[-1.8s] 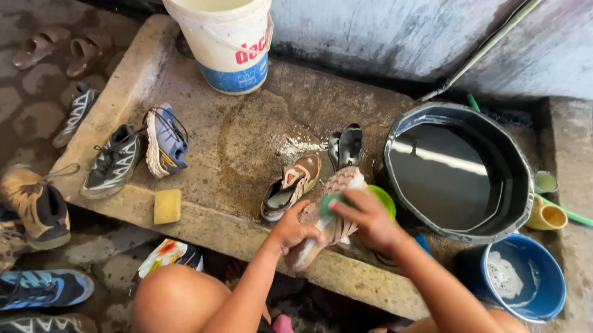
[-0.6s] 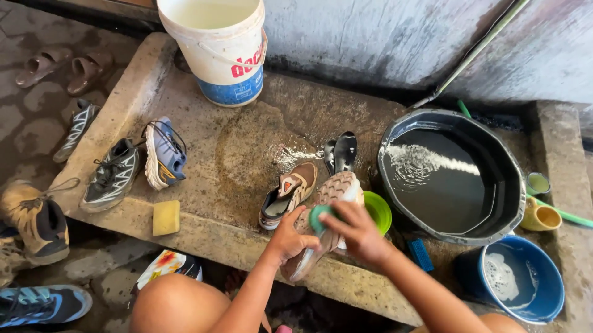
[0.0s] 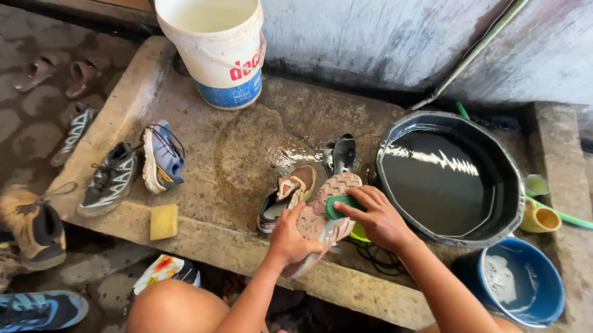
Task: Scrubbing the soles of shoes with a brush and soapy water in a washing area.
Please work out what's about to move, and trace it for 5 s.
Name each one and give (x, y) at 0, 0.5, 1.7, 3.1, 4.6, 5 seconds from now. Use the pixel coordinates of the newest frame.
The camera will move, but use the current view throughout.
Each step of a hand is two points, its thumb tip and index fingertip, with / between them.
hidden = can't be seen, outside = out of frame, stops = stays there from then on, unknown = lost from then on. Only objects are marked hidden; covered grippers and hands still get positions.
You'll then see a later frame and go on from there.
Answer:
brown sneaker with pink sole: (321, 222) (320, 217) (324, 223) (329, 228) (330, 233) (331, 234)
green scrub brush: (342, 206) (342, 205) (325, 220) (338, 189) (332, 211) (332, 210)
left hand: (322, 253)/(304, 206) (319, 254)/(304, 195) (319, 255)/(310, 194) (322, 261)/(323, 195) stops
right hand: (350, 214)/(337, 205) (357, 211)/(344, 205) (334, 232)/(323, 220) (344, 203)/(336, 189) (338, 221)/(326, 213) (339, 224)/(326, 213)

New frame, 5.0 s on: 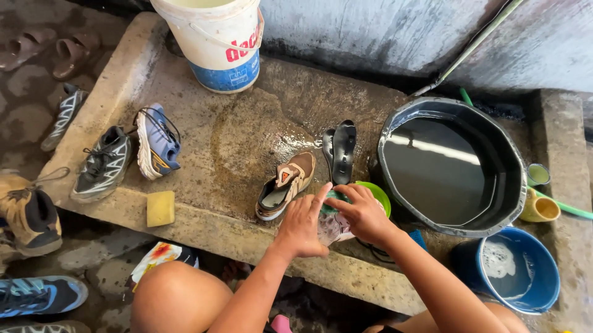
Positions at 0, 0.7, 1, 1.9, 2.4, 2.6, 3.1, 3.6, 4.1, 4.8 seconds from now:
brown sneaker with pink sole: (331, 223) (304, 198) (304, 192) (319, 193) (317, 199) (315, 200) (314, 198) (317, 200) (316, 209) (318, 210)
green scrub brush: (333, 199) (343, 192) (347, 190) (320, 202) (338, 190) (335, 197) (336, 196) (359, 185) (330, 201) (340, 196)
left hand: (322, 250)/(328, 185) (303, 230)/(291, 168) (300, 222)/(287, 165) (311, 227)/(309, 169) (311, 229)/(307, 175) (310, 228)/(307, 175) (309, 228)/(304, 176) (310, 231)/(313, 179) (311, 234)/(319, 182) (314, 236)/(321, 185)
right hand: (339, 213)/(326, 202) (353, 215)/(354, 212) (354, 187)/(347, 175) (324, 219)/(316, 204) (342, 209)/(341, 190) (333, 218)/(333, 198) (333, 213)/(333, 195) (356, 195)/(358, 179) (326, 218)/(324, 198) (336, 213)/(337, 193)

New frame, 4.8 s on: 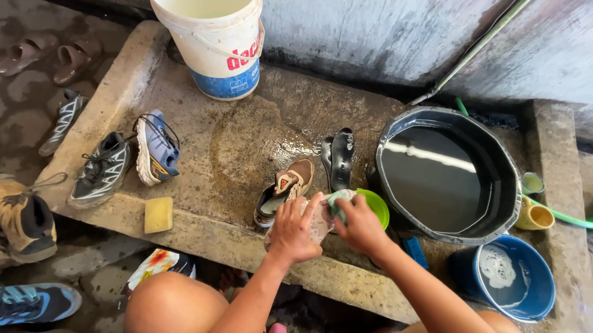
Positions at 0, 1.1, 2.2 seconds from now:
brown sneaker with pink sole: (317, 218) (317, 211) (312, 200)
green scrub brush: (338, 204) (356, 194) (322, 217)
left hand: (313, 244)/(320, 194) (311, 241)/(314, 192) (314, 229)/(295, 187)
right hand: (334, 221)/(335, 201) (352, 203)/(358, 188) (318, 232)/(321, 211)

